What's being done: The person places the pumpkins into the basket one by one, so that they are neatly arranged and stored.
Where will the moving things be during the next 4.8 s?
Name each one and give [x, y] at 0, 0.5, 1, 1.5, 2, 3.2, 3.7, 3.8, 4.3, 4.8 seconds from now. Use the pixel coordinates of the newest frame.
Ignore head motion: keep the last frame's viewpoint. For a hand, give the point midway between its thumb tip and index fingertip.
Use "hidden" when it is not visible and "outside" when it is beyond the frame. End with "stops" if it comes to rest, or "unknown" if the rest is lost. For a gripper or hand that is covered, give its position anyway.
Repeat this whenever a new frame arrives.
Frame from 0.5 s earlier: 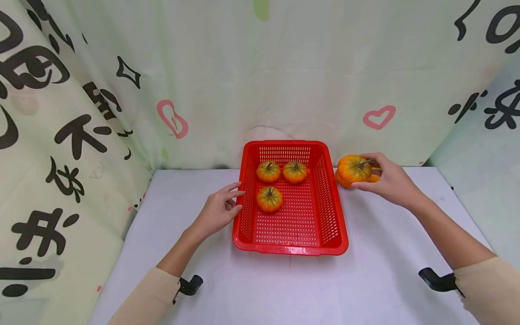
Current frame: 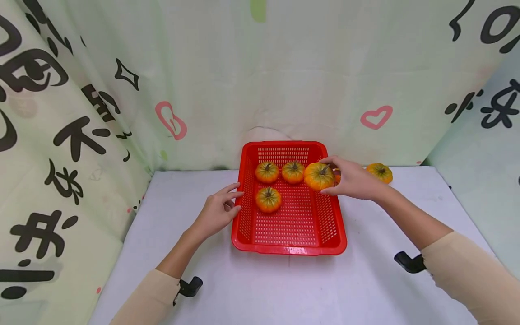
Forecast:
small orange pumpkin: [319, 176] [301, 185] [295, 193] [294, 198] stops
right hand: [327, 177] [308, 185] [301, 191] [301, 197] [302, 197] [310, 188] [325, 182] [332, 177] [374, 162] [388, 166]

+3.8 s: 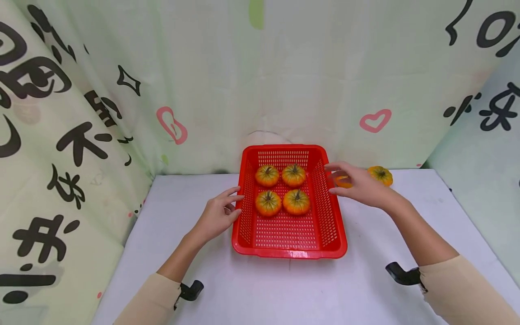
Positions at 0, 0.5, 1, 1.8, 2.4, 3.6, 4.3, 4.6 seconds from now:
small orange pumpkin: [379, 177] [379, 177] [379, 177] [378, 178] [386, 172] [346, 171] [305, 194] [290, 208]
right hand: [332, 180] [374, 165] [388, 169] [385, 173] [389, 167] [350, 169] [311, 194] [295, 207]

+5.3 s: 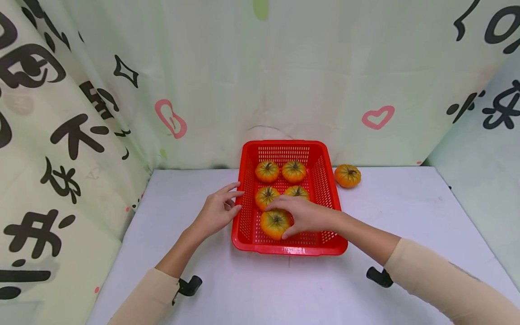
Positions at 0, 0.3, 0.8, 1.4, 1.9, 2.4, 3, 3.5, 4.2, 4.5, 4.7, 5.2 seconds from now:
small orange pumpkin: [275, 224] [273, 228] [270, 231] stops
right hand: [279, 223] [275, 228] [273, 230] [271, 230] [277, 226] [295, 208] [333, 181] [351, 174] [355, 172] stops

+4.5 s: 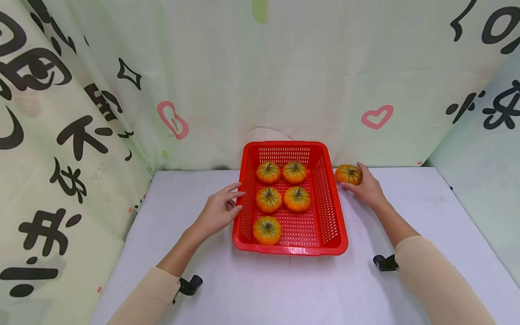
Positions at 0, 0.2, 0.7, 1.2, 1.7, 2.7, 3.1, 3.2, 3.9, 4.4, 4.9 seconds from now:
small orange pumpkin: [349, 176] [350, 177] [352, 176] [355, 169] [347, 171] [313, 200] [304, 214] [302, 219] [298, 232] stops
right hand: [355, 173] [355, 175] [357, 174] [359, 168] [352, 171] [319, 200] [308, 214] [306, 218] [302, 232] [303, 232] unknown

